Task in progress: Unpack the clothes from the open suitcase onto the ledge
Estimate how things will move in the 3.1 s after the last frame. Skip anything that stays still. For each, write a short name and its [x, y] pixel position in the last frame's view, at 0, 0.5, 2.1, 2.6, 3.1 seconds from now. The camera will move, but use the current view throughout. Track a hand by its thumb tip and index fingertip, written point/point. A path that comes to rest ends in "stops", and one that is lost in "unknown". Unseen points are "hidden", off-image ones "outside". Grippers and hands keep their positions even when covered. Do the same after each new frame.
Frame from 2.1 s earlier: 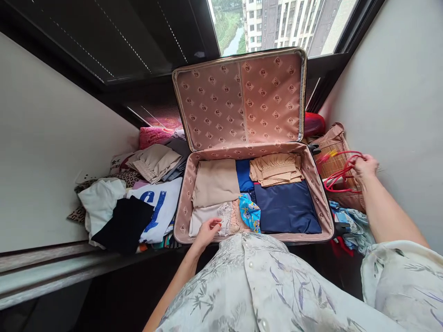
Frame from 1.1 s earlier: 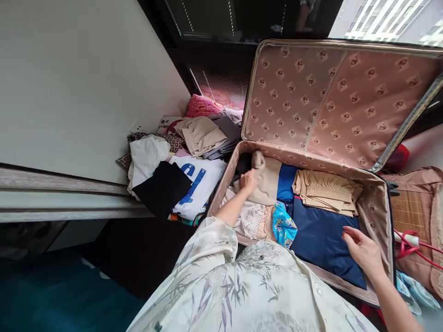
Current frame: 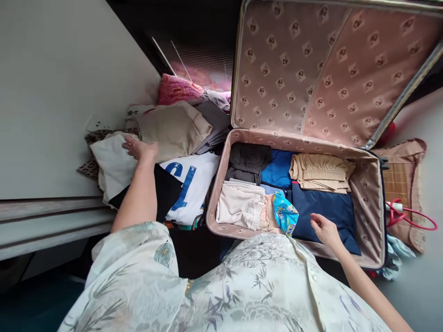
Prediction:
turquoise patterned garment: [284, 212] [277, 207] [279, 211] stops
left hand: [159, 134]/[134, 127] [246, 207]/[255, 185] [243, 200]/[252, 188] [258, 203]/[262, 201] [247, 206]/[251, 208]
right hand: [310, 220]/[308, 216] [279, 217]/[276, 208] [284, 218]/[281, 211] stops

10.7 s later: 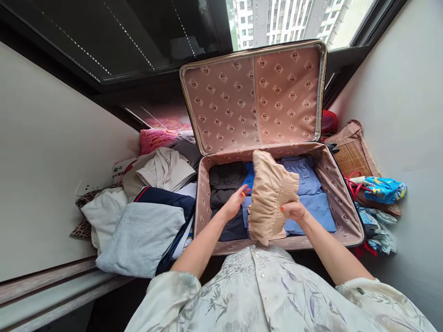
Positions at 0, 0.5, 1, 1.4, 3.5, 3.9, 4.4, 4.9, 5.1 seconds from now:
tan elastic-waist shorts: [270, 196] [227, 188] [192, 175] [171, 167] stops
bright blue garment: [248, 175] [248, 175] [248, 175] [248, 175] [255, 180] [257, 194] [153, 168] [125, 193] [128, 191]
left hand: [248, 196]/[247, 189] [208, 188]/[208, 182] unknown
right hand: [279, 207]/[270, 196] [226, 195]/[225, 181] [241, 191]/[242, 183] [228, 204]/[218, 186] [259, 178]/[261, 173] [259, 200]/[258, 193] [264, 189]/[266, 177] [286, 193]/[290, 185] [295, 185]/[308, 178]

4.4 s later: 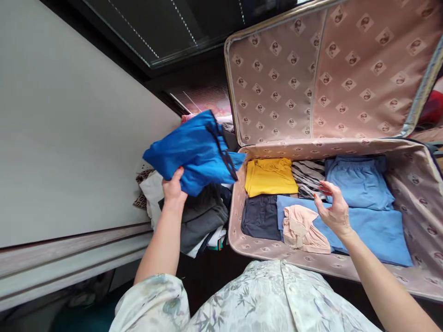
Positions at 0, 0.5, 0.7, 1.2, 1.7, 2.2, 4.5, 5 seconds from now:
bright blue garment: [194, 154] [171, 175] stops
light blue sweatpants: [358, 183] [358, 183] [358, 183] [351, 179] [368, 181] [407, 262] [376, 243] [295, 231]
light blue folded top: [363, 233] [363, 233] [363, 233] [363, 233] [363, 233] [363, 233] [341, 214] [293, 234]
small peach garment: [304, 230] [304, 230] [304, 230] [304, 230] [302, 233] [298, 226] [312, 243] [210, 282]
left hand: [184, 166]/[179, 166] [168, 178]/[152, 176] [212, 189]/[206, 182] [300, 223]/[306, 211] [296, 224]/[300, 219] [297, 216]/[305, 200] [306, 232]/[305, 233] [211, 267]/[200, 267]
right hand: [315, 196]/[320, 182] [338, 201]/[346, 192] [352, 192]/[375, 186] [355, 182]/[373, 179] [376, 188]/[389, 178] [431, 265]/outside [403, 247]/[400, 240] unknown

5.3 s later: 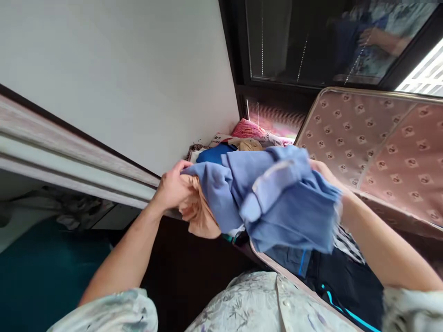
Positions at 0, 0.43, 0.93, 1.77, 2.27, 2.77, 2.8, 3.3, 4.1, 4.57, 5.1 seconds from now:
light blue sweatpants: [294, 207] [246, 165] stops
light blue folded top: [232, 184] [216, 177] stops
small peach garment: [199, 210] [207, 180] [199, 180] stops
zebra-print garment: [355, 228] [355, 228] [355, 228] [366, 231] outside outside outside stops
black pants with teal stripes: [346, 290] [346, 290] [346, 290] [346, 290] [346, 290] [346, 290] [346, 290] [346, 290] [365, 271] [397, 241] [429, 211]
left hand: [199, 181]/[193, 168] [202, 171]/[204, 165] [255, 211]/[264, 206] [303, 276]/[306, 271] [307, 263]/[309, 260] [294, 250]/[294, 246] [292, 247]/[291, 242] [276, 239]/[283, 217] [278, 242]/[282, 220] [279, 232]/[280, 216] [286, 208]/[292, 202]
right hand: [287, 180]/[282, 171] [252, 164]/[256, 154] [273, 220]/[272, 205] [344, 228]/[341, 222] outside outside outside [352, 288]/[351, 266] [375, 279]/[370, 279] unknown

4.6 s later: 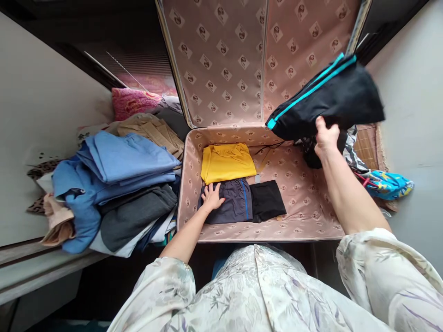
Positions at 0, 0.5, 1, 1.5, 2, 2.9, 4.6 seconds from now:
black pants with teal stripes: [296, 155] [312, 116] stops
yellow garment: [228, 162] [228, 162] [217, 120] [204, 103] stops
dark shorts with blue stripe: [229, 201] [229, 201] [229, 201] [229, 201] [228, 198] [223, 193] [225, 165]
small black garment: [267, 200] [267, 200] [267, 200] [267, 200] [267, 200] [264, 202] [280, 191]
left hand: [223, 199]/[218, 184] [216, 175]/[221, 165] [176, 89]/[189, 95] [216, 195]/[208, 182] [210, 198]/[212, 187] [196, 188]/[204, 192] [258, 175]/[254, 164]

